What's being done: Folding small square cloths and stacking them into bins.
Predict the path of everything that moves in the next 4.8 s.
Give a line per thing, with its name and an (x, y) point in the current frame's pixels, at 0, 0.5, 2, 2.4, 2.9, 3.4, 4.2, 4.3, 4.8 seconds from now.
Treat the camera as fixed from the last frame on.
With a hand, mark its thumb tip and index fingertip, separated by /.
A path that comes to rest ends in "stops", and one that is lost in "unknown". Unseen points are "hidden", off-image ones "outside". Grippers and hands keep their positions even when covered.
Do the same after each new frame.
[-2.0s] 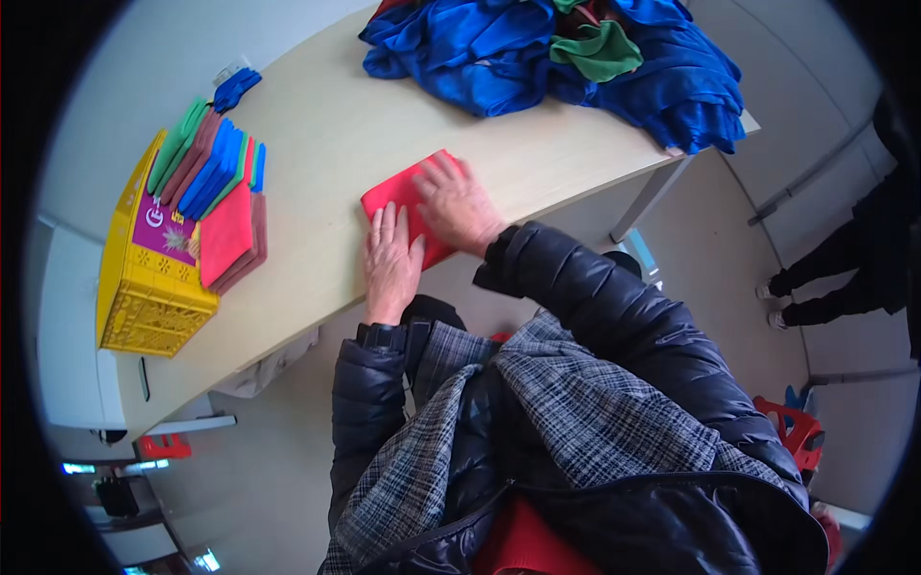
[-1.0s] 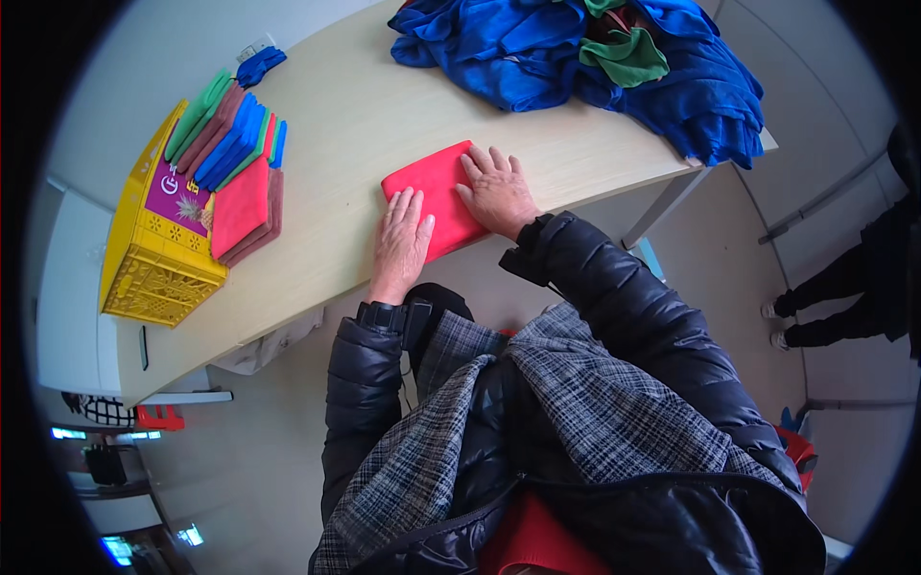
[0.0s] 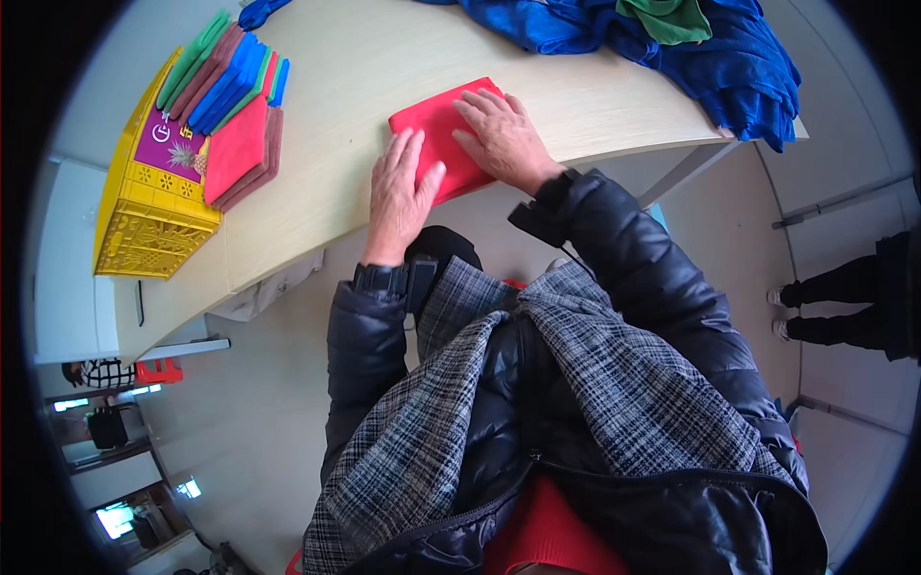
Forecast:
left hand: (439, 164)/(419, 130) (442, 195)/(426, 163) (432, 206)/(433, 164) (437, 214)/(432, 175) (460, 141)/(435, 112) (460, 143)/(431, 112) (447, 154)/(418, 123) stops
right hand: (461, 137)/(463, 97) (482, 177)/(466, 140) (437, 153)/(447, 110) (450, 146)/(464, 104) (454, 148)/(460, 109) (455, 146)/(465, 106) (473, 141)/(489, 100) (477, 131)/(495, 93) (455, 127)/(470, 93)

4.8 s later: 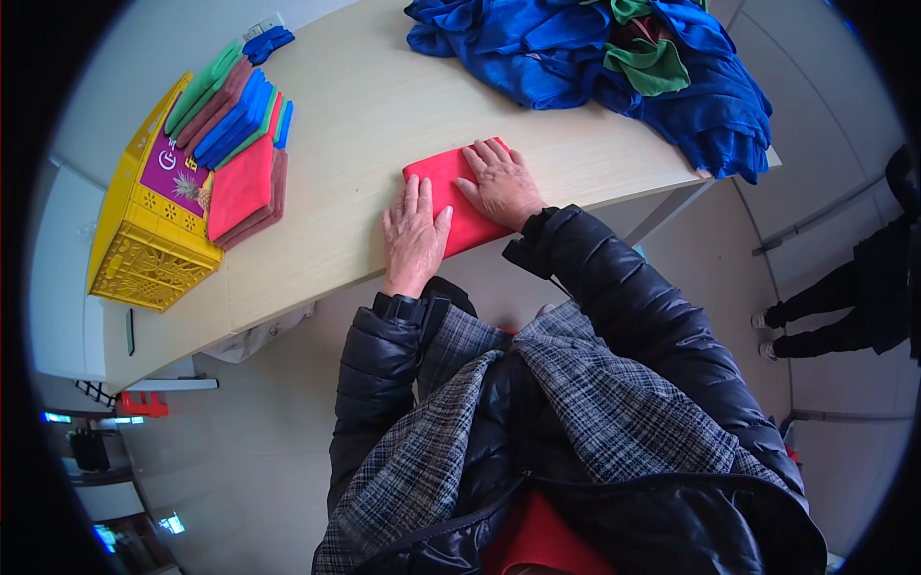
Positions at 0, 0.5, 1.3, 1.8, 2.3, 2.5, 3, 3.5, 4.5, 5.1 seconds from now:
left hand: (450, 210)/(423, 178) (445, 209)/(419, 181) (482, 209)/(458, 172) unknown
right hand: (458, 180)/(472, 147) (470, 172)/(485, 144) (479, 170)/(487, 143) (479, 170)/(488, 144) (464, 174)/(466, 141) (435, 197)/(432, 162) (454, 189)/(461, 152) (496, 177)/(507, 146) (454, 184)/(456, 155) (480, 191)/(481, 160)

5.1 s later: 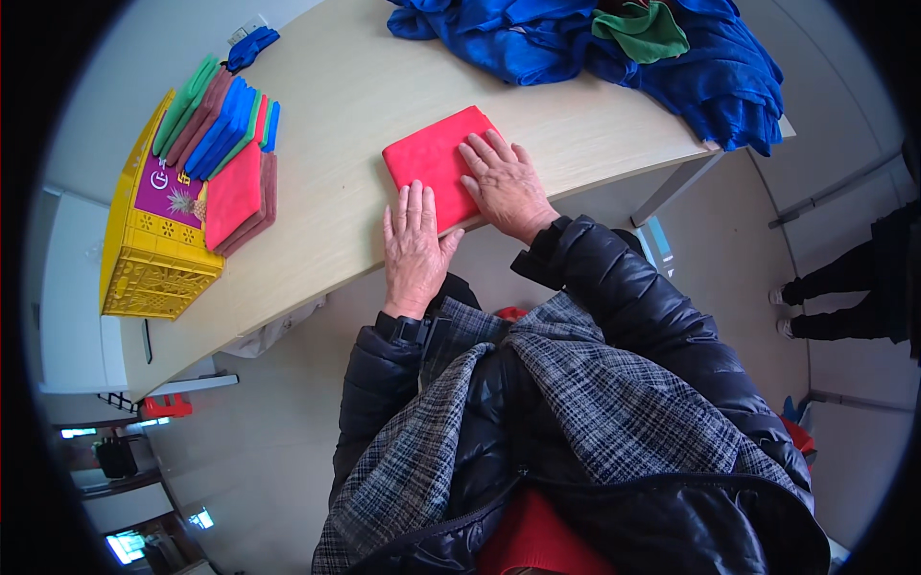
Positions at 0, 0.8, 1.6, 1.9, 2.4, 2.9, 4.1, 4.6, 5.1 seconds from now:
right hand: (466, 179)/(466, 145) (451, 201)/(448, 166) (422, 186)/(416, 152) (461, 155)/(464, 125) (442, 162)/(444, 129) (449, 160)/(454, 126) (422, 191)/(415, 160) (467, 158)/(473, 125) (463, 185)/(468, 147)

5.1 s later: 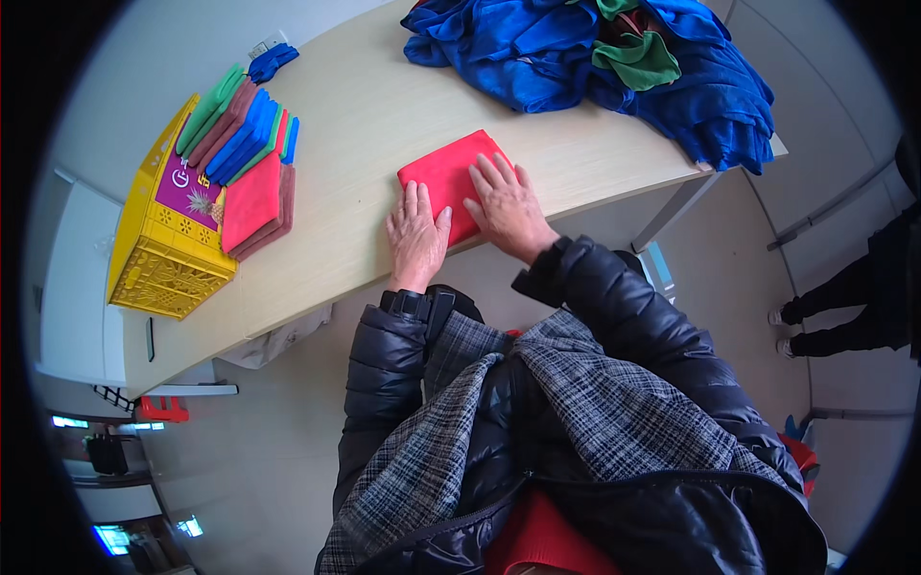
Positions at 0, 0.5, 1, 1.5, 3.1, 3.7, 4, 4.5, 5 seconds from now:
folded red square cloth: (463, 187) (458, 189) (446, 200) stops
left hand: (449, 211)/(420, 186) (461, 242)/(431, 201) (468, 255)/(459, 222) (461, 197)/(443, 173) (435, 193)/(411, 168) (459, 191)/(435, 165) (452, 192)/(426, 167) (430, 197)/(404, 177) (403, 223)/(380, 204)
right hand: (473, 202)/(478, 168) (494, 204)/(495, 179) (455, 194)/(457, 174) (453, 200)/(460, 165) (457, 191)/(466, 154) (451, 198)/(456, 164) (449, 199)/(456, 165) unknown

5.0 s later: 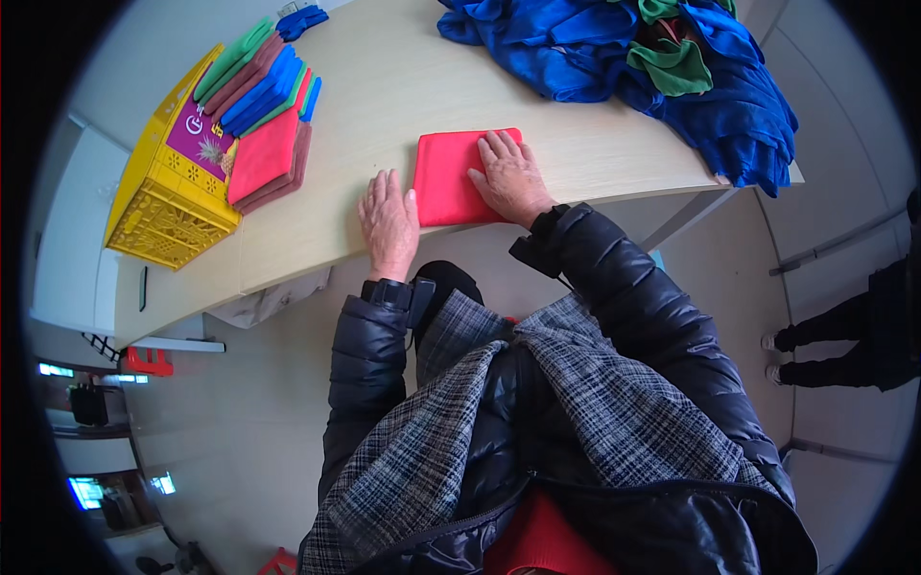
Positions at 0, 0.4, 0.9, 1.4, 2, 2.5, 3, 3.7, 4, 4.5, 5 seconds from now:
left hand: (416, 191)/(395, 170) (477, 222)/(456, 183) (466, 208)/(451, 172) (476, 191)/(451, 155) (470, 192)/(444, 161) (481, 163)/(458, 136) unknown
right hand: (470, 172)/(483, 137) (462, 187)/(467, 153) (462, 178)/(465, 146) (455, 195)/(459, 150) (456, 182)/(463, 144) (469, 168)/(475, 135) unknown

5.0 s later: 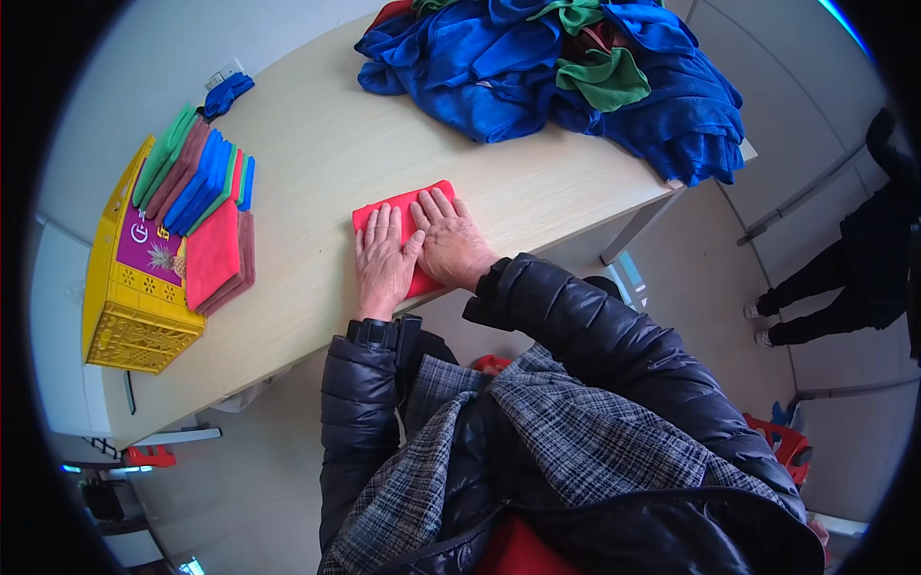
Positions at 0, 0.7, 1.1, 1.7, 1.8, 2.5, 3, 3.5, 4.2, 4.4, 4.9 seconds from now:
folded red square cloth: (410, 241) (410, 241) (410, 241) (417, 242) (411, 236) (414, 239) (414, 239) (414, 239) (419, 249) (413, 263) (387, 328)

